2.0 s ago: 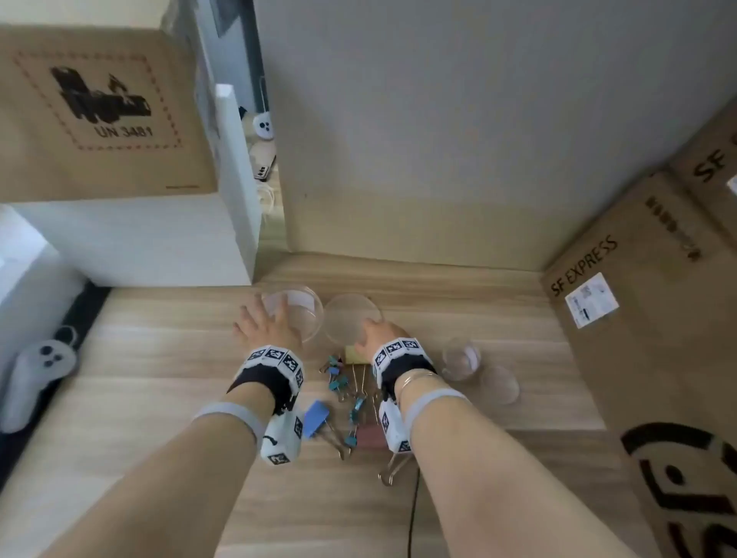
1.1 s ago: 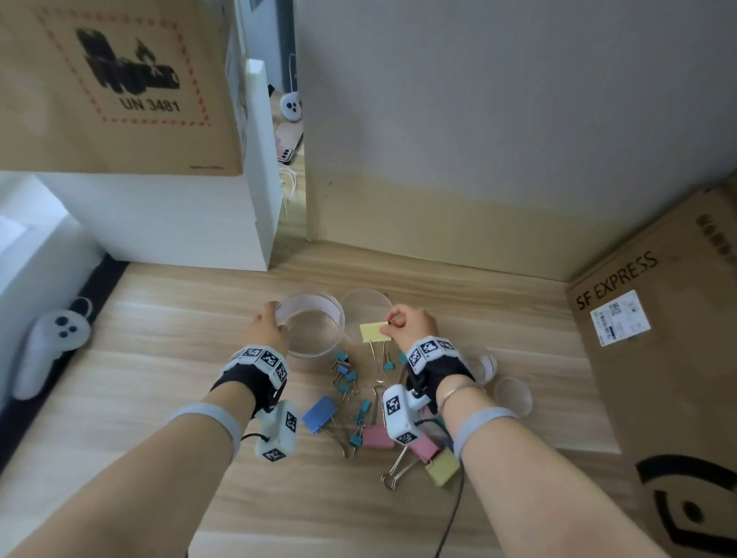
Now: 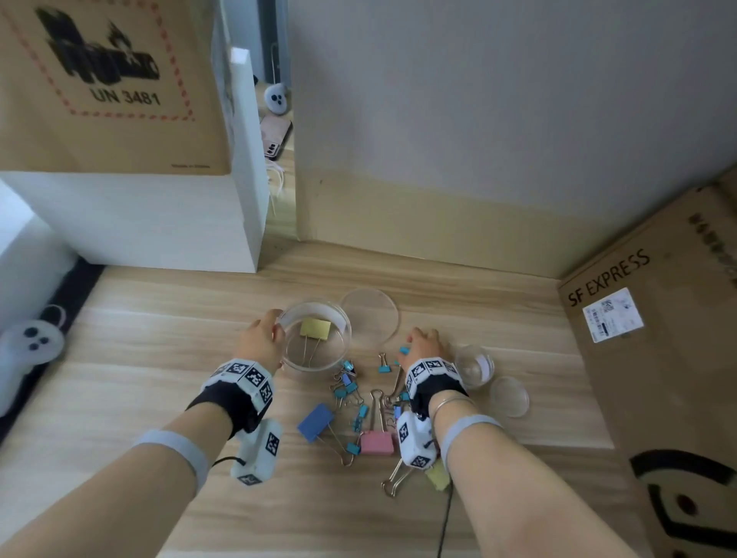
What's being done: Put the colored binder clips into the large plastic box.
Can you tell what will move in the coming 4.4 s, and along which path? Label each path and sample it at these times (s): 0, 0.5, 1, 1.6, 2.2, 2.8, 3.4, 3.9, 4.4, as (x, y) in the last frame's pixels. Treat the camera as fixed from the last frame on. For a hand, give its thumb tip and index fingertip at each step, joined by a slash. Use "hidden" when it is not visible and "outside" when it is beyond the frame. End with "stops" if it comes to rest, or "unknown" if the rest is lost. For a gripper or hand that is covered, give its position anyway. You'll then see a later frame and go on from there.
large teal binder clip: (405, 350) (391, 311) (301, 341) (293, 347) stops
large pink binder clip: hidden hidden hidden hidden (374, 331) (319, 359) (330, 356) stops
large blue binder clip: (314, 422) (314, 422) (314, 422) (314, 422) (314, 422) (314, 422) (314, 422) (327, 419) (338, 415)
large pink binder clip: (377, 442) (377, 442) (377, 442) (377, 442) (377, 442) (377, 442) (377, 442) (371, 443) (385, 413)
left hand: (277, 324)/(279, 316) (277, 323)/(279, 314) (276, 322)/(281, 315) (278, 321)/(284, 311) (278, 322)/(283, 311) (277, 322)/(283, 312) (267, 362)/(268, 377) (327, 440)/(334, 391) (325, 436)/(342, 397)
right hand: (399, 353)/(409, 344) (387, 308)/(387, 305) (294, 348)/(294, 338) (419, 401)/(418, 399) (369, 316)/(371, 319) (309, 335)/(313, 336) (370, 362)/(363, 374) (364, 463)/(361, 429) (380, 416)/(376, 396)

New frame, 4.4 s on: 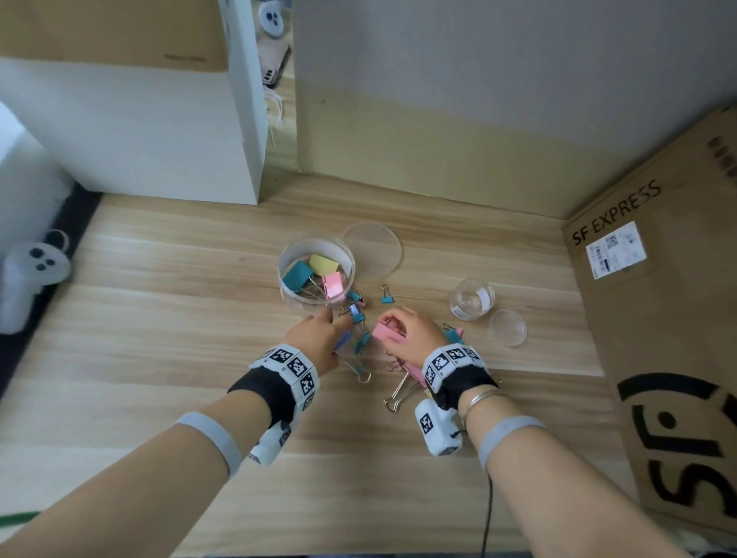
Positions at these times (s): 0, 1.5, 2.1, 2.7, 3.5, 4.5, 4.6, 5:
large blue binder clip: (342, 339) hidden (304, 301) stops
large pink binder clip: (388, 334) (316, 277) (333, 288) (333, 288) (333, 288) hidden hidden hidden
large pink binder clip: (415, 373) (415, 373) (415, 373) (431, 374) (341, 240) (329, 258) (328, 259) (324, 265)
large teal binder clip: (453, 335) hidden hidden (446, 338) (404, 274) (315, 256) (313, 260) (303, 267)
left hand: (330, 355)/(346, 322) (280, 250)/(287, 240) (357, 299)/(377, 282) (432, 371)/(429, 345) (351, 240)/(338, 229) (280, 250)/(292, 238) (281, 251)/(292, 239) (284, 256)/(292, 241)
right hand: (382, 339)/(379, 322) (314, 289)/(306, 275) (408, 304)/(396, 300) (439, 349)/(443, 326) (396, 281)/(401, 264) (301, 254)/(313, 244) (304, 261)/(311, 246) (409, 324)/(408, 325)

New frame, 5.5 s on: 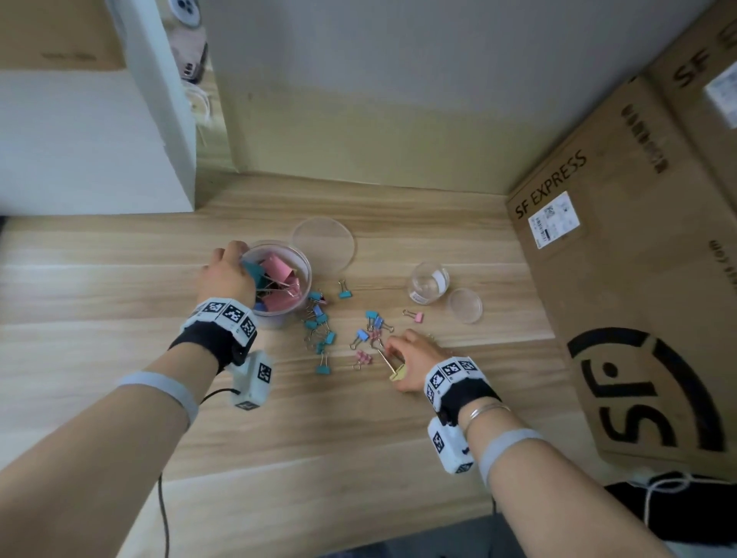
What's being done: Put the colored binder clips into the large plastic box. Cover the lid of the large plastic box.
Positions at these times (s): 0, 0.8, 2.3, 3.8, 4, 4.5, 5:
large clear round lid: (322, 245) (322, 245) (322, 245) (301, 217) (265, 271) (260, 278) (259, 270)
large yellow binder clip: (400, 372) (286, 270) (286, 290) (286, 290) (286, 290) (281, 294) (287, 285)
left hand: (232, 265)/(243, 250) (230, 263)/(243, 248) (234, 261)/(243, 247) (234, 261)/(242, 249) (225, 266)/(224, 241) (278, 334)/(233, 266) (281, 323)/(236, 270)
right hand: (397, 387)/(388, 359) (276, 283)/(271, 267) (334, 278)/(331, 287) (299, 252)/(299, 177) (275, 311)/(247, 228) (277, 321)/(234, 248) (237, 314)/(249, 238)

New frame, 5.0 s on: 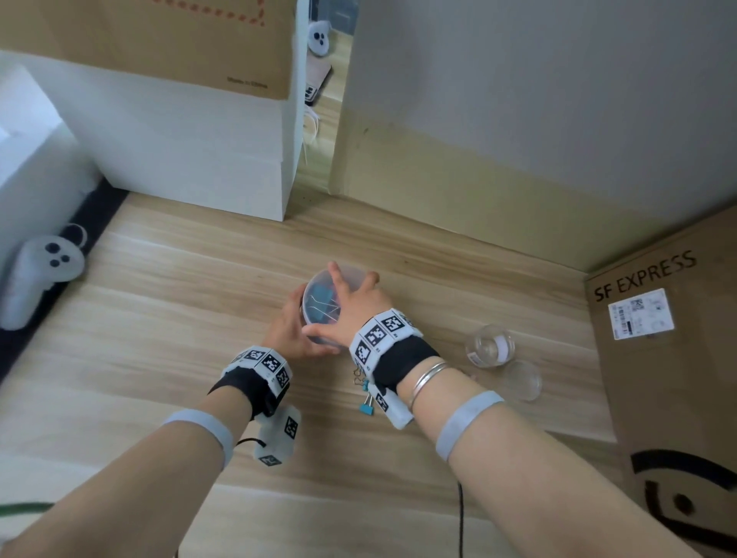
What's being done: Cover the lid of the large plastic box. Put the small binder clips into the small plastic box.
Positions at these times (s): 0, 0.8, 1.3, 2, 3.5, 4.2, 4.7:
large clear plastic box: (333, 306) (357, 290) (391, 226) stops
large clear round lid: (335, 296) (359, 283) (393, 219) stops
small clear plastic box: (489, 346) (489, 346) (486, 344) (481, 341) (437, 323) stops
large pink binder clip: hidden (362, 274) (398, 215) stops
large teal binder clip: (320, 297) (338, 275) (380, 211) stops
large yellow binder clip: (355, 315) (368, 304) (400, 236) stops
left hand: (339, 352)/(309, 287) (355, 335)/(328, 270) (383, 255)/(369, 203) (379, 287)/(377, 283) (390, 361)/(397, 352) (444, 313)/(446, 314) (408, 303)/(411, 306)
right hand: (304, 334)/(332, 263) (372, 278)/(387, 259) (411, 224)/(425, 210) (470, 344)/(478, 327) (420, 384)/(416, 375) (440, 373)/(429, 370) (444, 305)/(438, 293)

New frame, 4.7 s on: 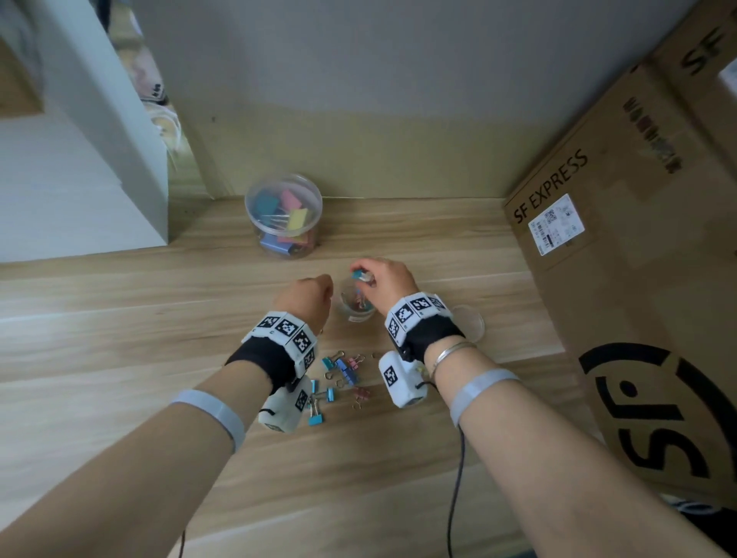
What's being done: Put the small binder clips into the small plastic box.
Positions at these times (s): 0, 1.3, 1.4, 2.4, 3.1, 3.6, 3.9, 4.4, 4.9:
bunch of small blue and pink binder clips: (349, 373) (349, 376) (349, 376) (366, 289) (361, 298) stops
bunch of small teal binder clips: (320, 403) (320, 403) (320, 403) (320, 403) (320, 403) (320, 403) (317, 397) (333, 379) (343, 375)
left hand: (321, 291)/(327, 291) (334, 417)/(336, 354) (331, 400)/(335, 353) (330, 306)/(342, 294) (351, 285)/(349, 273) (305, 376)/(310, 360) (307, 430)/(322, 365) (315, 387)/(322, 360) (335, 374)/(348, 362)
right hand: (359, 280)/(350, 269) (360, 403)/(351, 359) (362, 392)/(350, 360) (364, 300)/(356, 283) (376, 379)/(371, 349) (326, 412)/(322, 364) (326, 416)/(309, 377) (352, 383)/(351, 367) (366, 376)/(356, 366)

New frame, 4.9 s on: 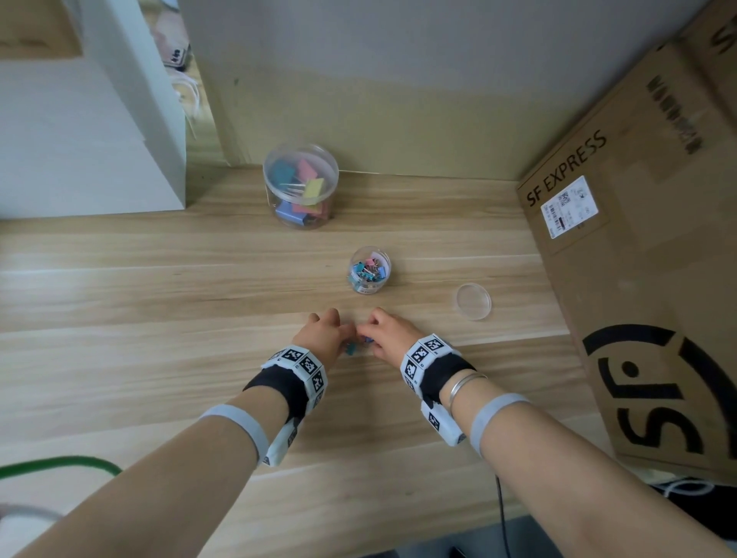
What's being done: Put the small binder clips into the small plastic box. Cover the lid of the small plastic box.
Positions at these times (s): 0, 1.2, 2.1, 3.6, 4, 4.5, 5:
small clear plastic box: (370, 270) (370, 270) (370, 270) (358, 275) (361, 277) (368, 276) (380, 194)
small clear round lid: (472, 301) (472, 301) (458, 302) (360, 268) (363, 272) (369, 272) (380, 190)
bunch of small blue and pink binder clips: (372, 269) (372, 269) (372, 269) (359, 274) (362, 275) (368, 274) (379, 194)
bunch of small teal binder clips: (350, 346) (365, 273) (371, 270) (358, 276) (359, 277) (363, 275) (376, 196)
left hand: (344, 341)/(356, 331) (347, 290)/(354, 281) (355, 268)/(354, 240) (367, 303)/(356, 259) (369, 303)/(356, 260) (371, 301)/(359, 258) (378, 215)/(362, 179)
right hand: (374, 345)/(364, 335) (386, 266)/(379, 251) (449, 321)/(450, 286) (346, 288)/(372, 254) (359, 294)/(368, 251) (366, 273)/(377, 261) (380, 196)/(379, 194)

